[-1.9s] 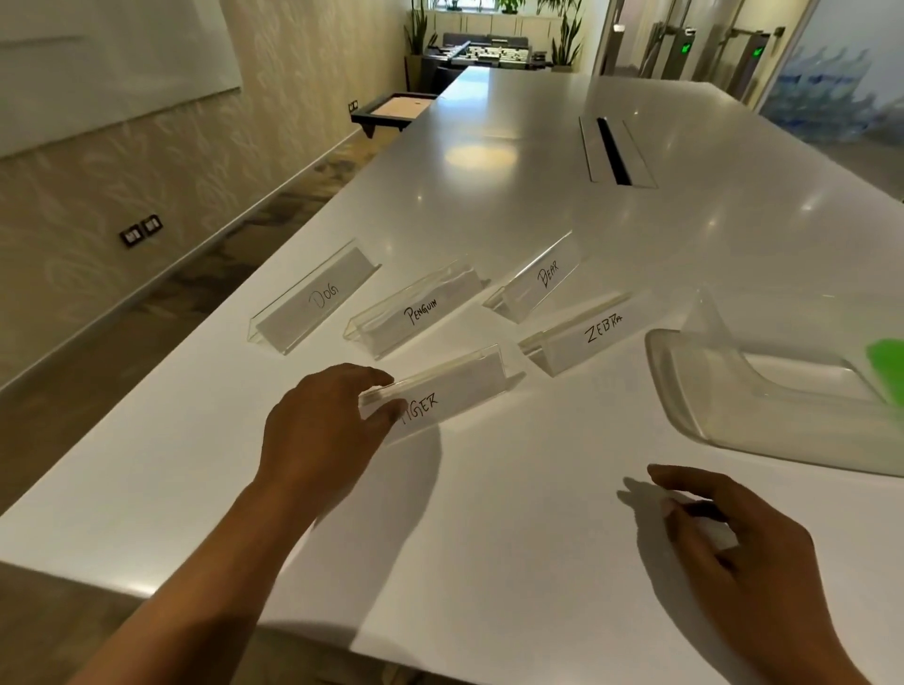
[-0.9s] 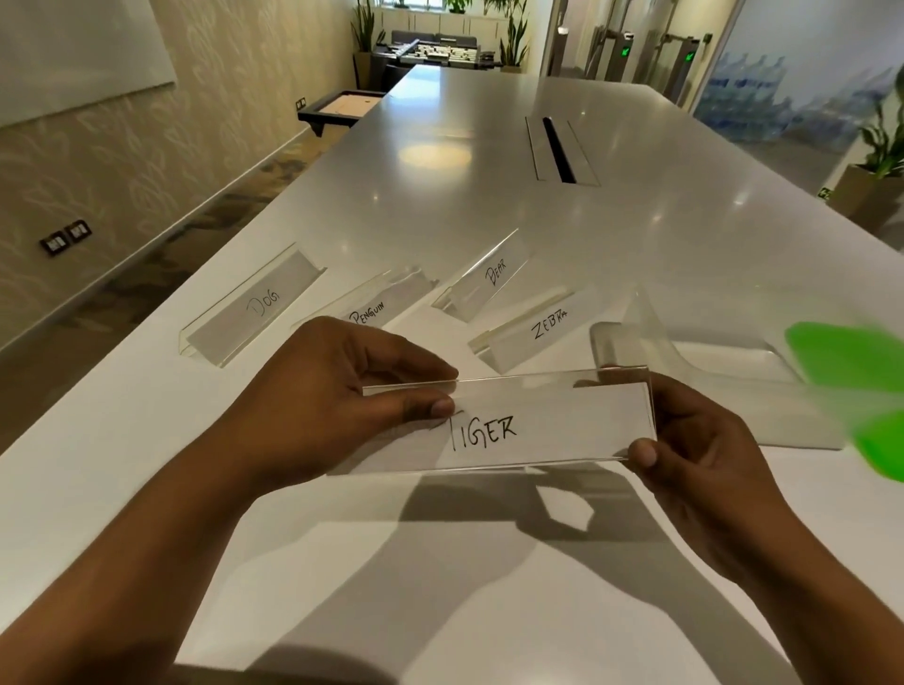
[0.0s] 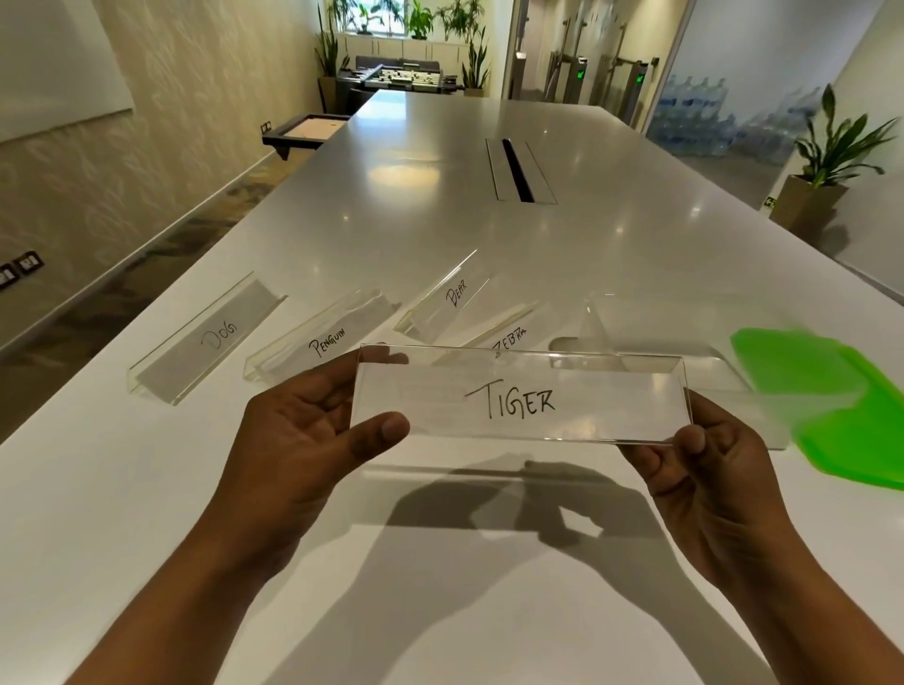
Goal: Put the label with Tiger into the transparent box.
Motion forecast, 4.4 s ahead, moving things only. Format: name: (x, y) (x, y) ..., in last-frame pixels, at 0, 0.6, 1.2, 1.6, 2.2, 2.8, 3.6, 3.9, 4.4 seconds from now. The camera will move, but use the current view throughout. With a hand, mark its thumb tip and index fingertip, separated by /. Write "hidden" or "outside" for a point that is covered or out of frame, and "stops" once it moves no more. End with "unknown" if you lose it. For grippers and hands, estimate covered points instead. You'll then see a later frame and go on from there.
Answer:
clear label holder marked Tiger: (517, 398) (524, 407) (578, 418) (612, 419) (709, 295) (685, 334) (666, 366) stops
left hand: (408, 426)/(400, 356) (423, 449)/(404, 364) (488, 463)/(458, 356) (511, 469)/(489, 348) (457, 473)/(426, 392) (455, 470)/(424, 400) stops
right hand: (703, 444)/(628, 384) (699, 433)/(634, 388) (617, 464)/(603, 349) (607, 485)/(584, 367) (701, 337)/(685, 269) (690, 366)/(671, 316) (667, 384)/(644, 341) (666, 381)/(643, 340) (648, 335)/(640, 298)

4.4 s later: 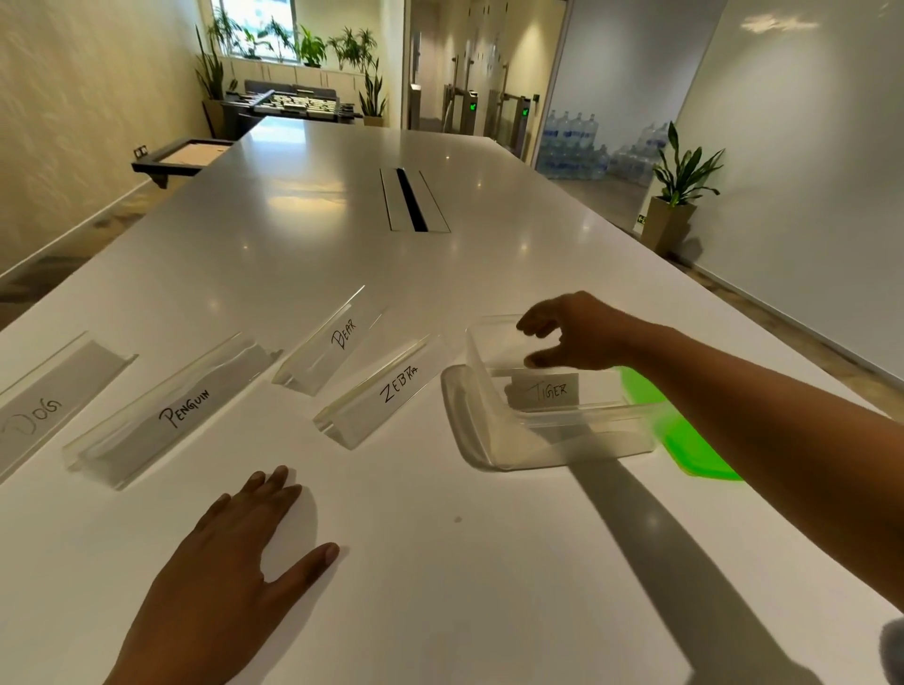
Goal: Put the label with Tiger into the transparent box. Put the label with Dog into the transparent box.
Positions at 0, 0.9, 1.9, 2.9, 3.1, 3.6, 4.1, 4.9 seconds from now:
clear label holder marked Dog: (34, 412) (34, 412) (34, 412) (11, 423) outside (179, 415) (355, 493) (422, 469)
left hand: (328, 550)/(301, 471) (324, 544)/(295, 468) (93, 469)/(68, 426) outside outside outside (196, 532)/(214, 493) (280, 520)/(264, 451)
right hand: (527, 364)/(519, 328) (382, 553)/(401, 459) (386, 560)/(397, 463) (378, 535)/(424, 487) (379, 545)/(418, 483) (369, 561)/(382, 476) (451, 537)/(440, 453) (548, 521)/(528, 476)

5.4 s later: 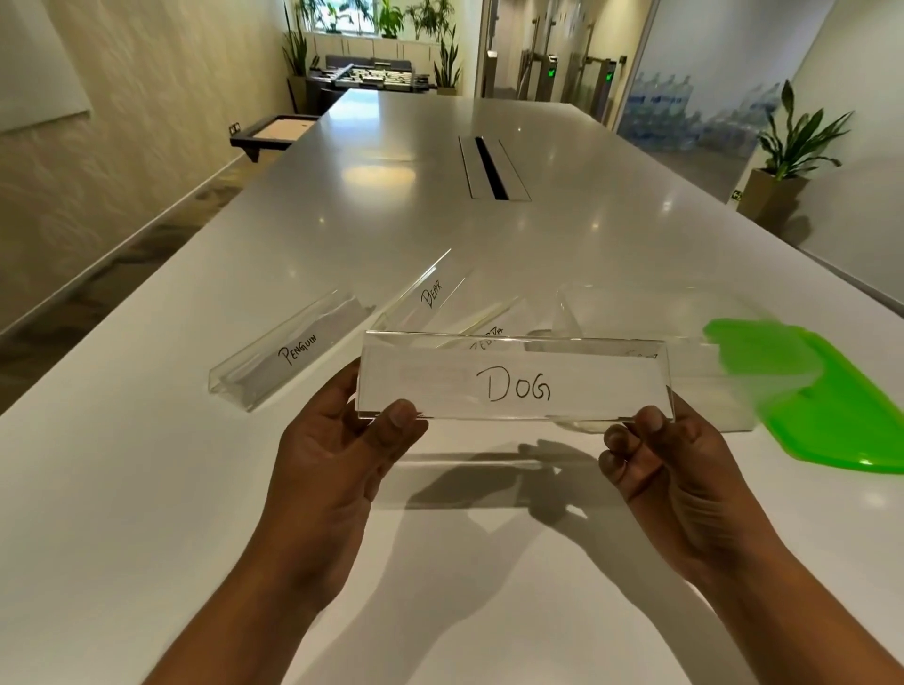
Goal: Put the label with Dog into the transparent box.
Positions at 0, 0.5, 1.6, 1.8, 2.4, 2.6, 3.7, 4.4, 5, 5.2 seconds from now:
clear label holder marked Dog: (514, 380) (517, 378) (529, 379) (553, 397) (602, 401) (616, 394) (687, 315) (661, 361) (658, 373) (659, 376)
left hand: (420, 415)/(399, 357) (420, 412)/(395, 348) (436, 418)/(404, 343) (464, 436)/(420, 348) (519, 468)/(471, 364) (525, 462)/(470, 339) (422, 455)/(402, 407) stops
right hand: (667, 434)/(647, 416) (667, 427)/(648, 399) (697, 348)/(681, 306) (620, 372)/(625, 312) (584, 455)/(566, 348) (595, 449)/(573, 347) (675, 351)/(653, 289) (662, 376)/(637, 343) (663, 368)/(640, 361) (661, 365)/(639, 363)

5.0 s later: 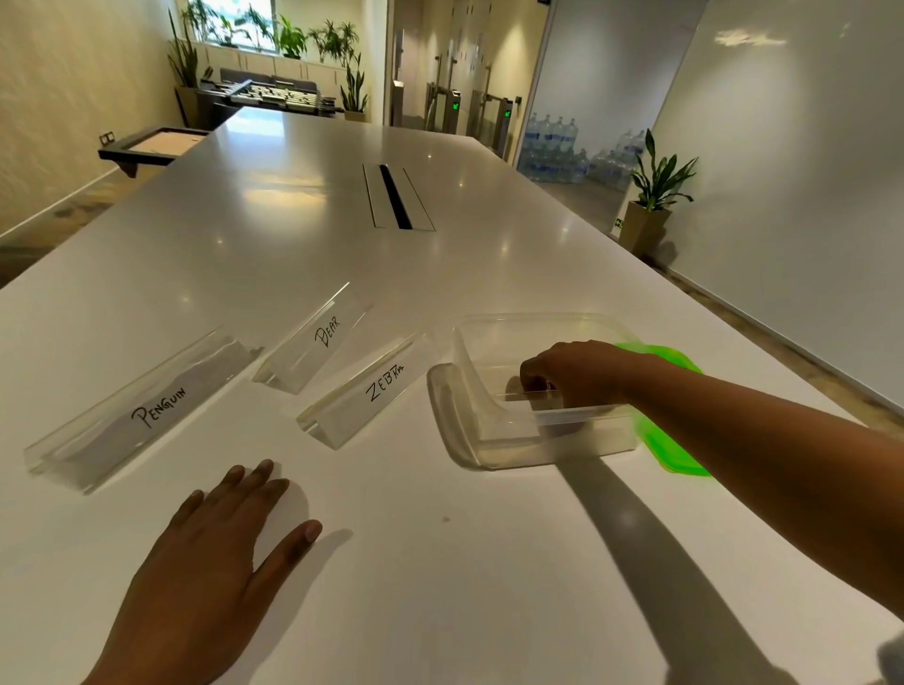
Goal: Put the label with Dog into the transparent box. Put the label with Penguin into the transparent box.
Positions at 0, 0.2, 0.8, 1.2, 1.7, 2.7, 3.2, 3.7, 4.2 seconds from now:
clear label holder marked Dog: (548, 405) (549, 409) (556, 416) (558, 417) (555, 434) stops
clear label holder marked Penguin: (151, 407) (151, 407) (151, 407) (151, 407) (151, 407) (151, 407) (151, 407) (144, 407) (123, 417)
left hand: (303, 526)/(287, 467) (306, 525)/(289, 467) (308, 525)/(286, 472) (308, 528)/(288, 469) (308, 528)/(288, 470) (305, 529)/(283, 466) (172, 429)/(157, 408) (86, 420)/(48, 395) (45, 427)/(37, 419)
right hand: (554, 398)/(534, 393) (553, 396)/(534, 394) (556, 396)/(534, 391) (556, 404)/(537, 394) (512, 356)/(518, 332) (387, 548)/(398, 465) (382, 560)/(391, 468) (378, 538)/(400, 493) (382, 556)/(393, 474)

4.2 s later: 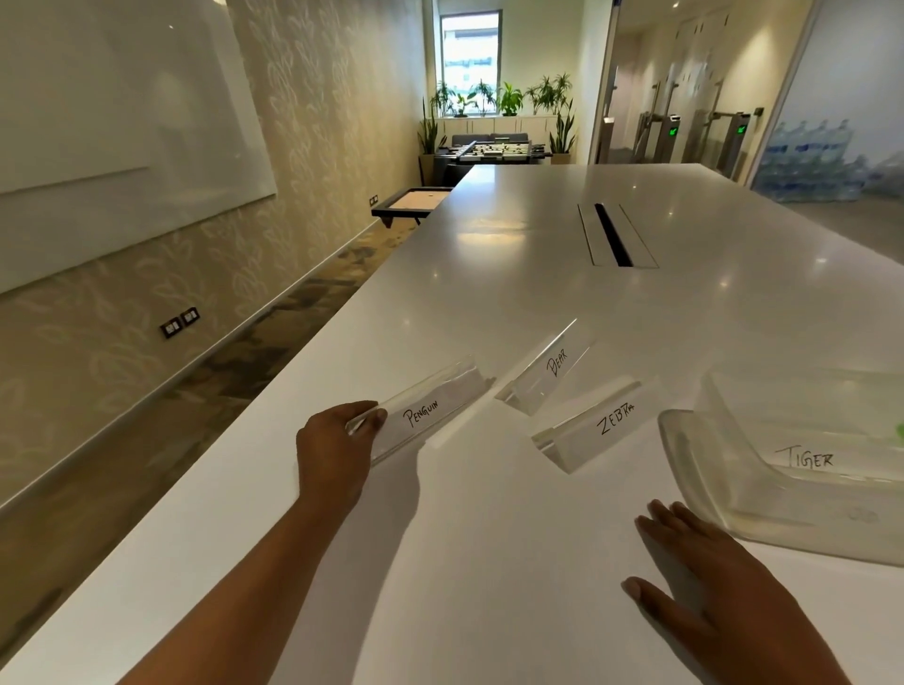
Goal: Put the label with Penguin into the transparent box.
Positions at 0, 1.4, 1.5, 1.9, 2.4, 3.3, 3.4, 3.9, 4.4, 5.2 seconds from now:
clear label holder marked Penguin: (420, 411) (566, 568) (584, 570) (641, 576) (668, 545) (661, 532) (661, 531) (655, 533) (696, 578) (792, 507)
left hand: (381, 409)/(374, 403) (479, 540)/(489, 517) (495, 540)/(507, 515) (560, 538)/(554, 509) (587, 576)/(547, 452) (584, 589)/(541, 447) (584, 585)/(544, 446) (567, 577)/(549, 464) (620, 627)/(598, 496) (576, 533)/(561, 448)
right hand: (632, 588)/(630, 512) (688, 640)/(676, 516) (715, 635)/(697, 519) (789, 669)/(781, 554) (873, 645)/(795, 516) (853, 621)/(774, 498) (852, 620)/(773, 497) (855, 597)/(773, 455) (727, 645)/(683, 502) (812, 557)/(768, 444)

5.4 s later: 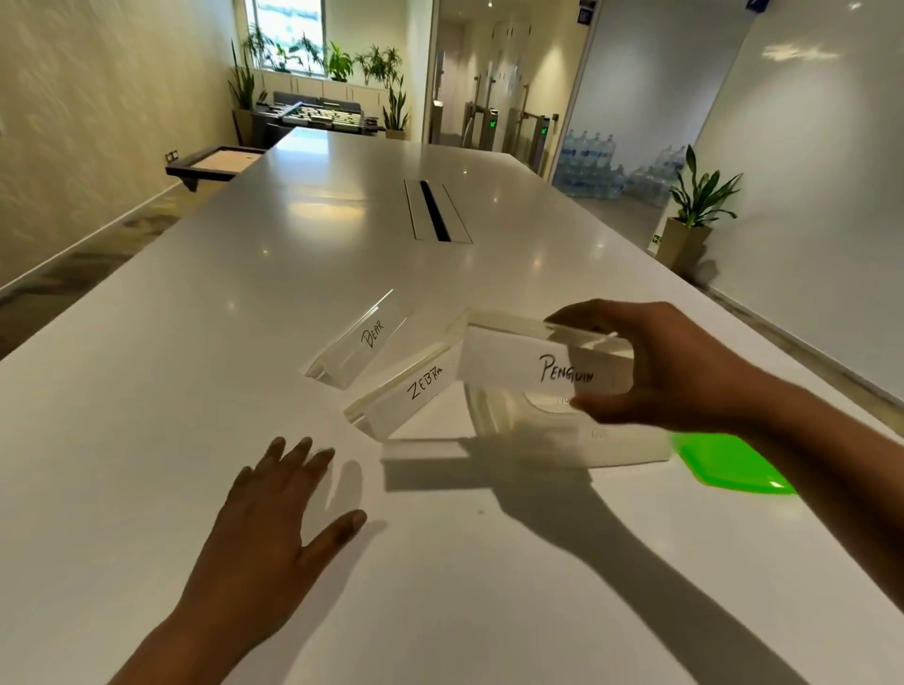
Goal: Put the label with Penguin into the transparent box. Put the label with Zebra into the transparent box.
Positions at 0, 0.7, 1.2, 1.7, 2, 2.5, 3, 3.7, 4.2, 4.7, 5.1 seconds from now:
clear label holder marked Penguin: (562, 364) (583, 349) (569, 373) (567, 386) stops
clear label holder marked Zebra: (415, 387) (415, 387) (415, 387) (415, 387) (415, 387) (415, 387) (415, 387) (415, 387) (421, 382) (399, 393) (364, 434)
left hand: (354, 514)/(330, 445) (353, 511)/(327, 460) (355, 512)/(329, 467) (356, 512)/(328, 463) (356, 510)/(329, 457) (356, 507)/(327, 451) (348, 513)/(319, 451) (369, 485)/(332, 427) (403, 399)/(373, 368) (354, 404)/(351, 385) (277, 453)/(286, 427)
right hand: (573, 406)/(549, 323) (596, 381)/(579, 334) (580, 399)/(557, 358) (579, 399)/(558, 368) (554, 348)/(547, 319) (438, 517)/(440, 470) (430, 533)/(441, 474) (436, 535)/(443, 474) (436, 532)/(442, 473) (437, 531)/(443, 475) (434, 525)/(450, 457)

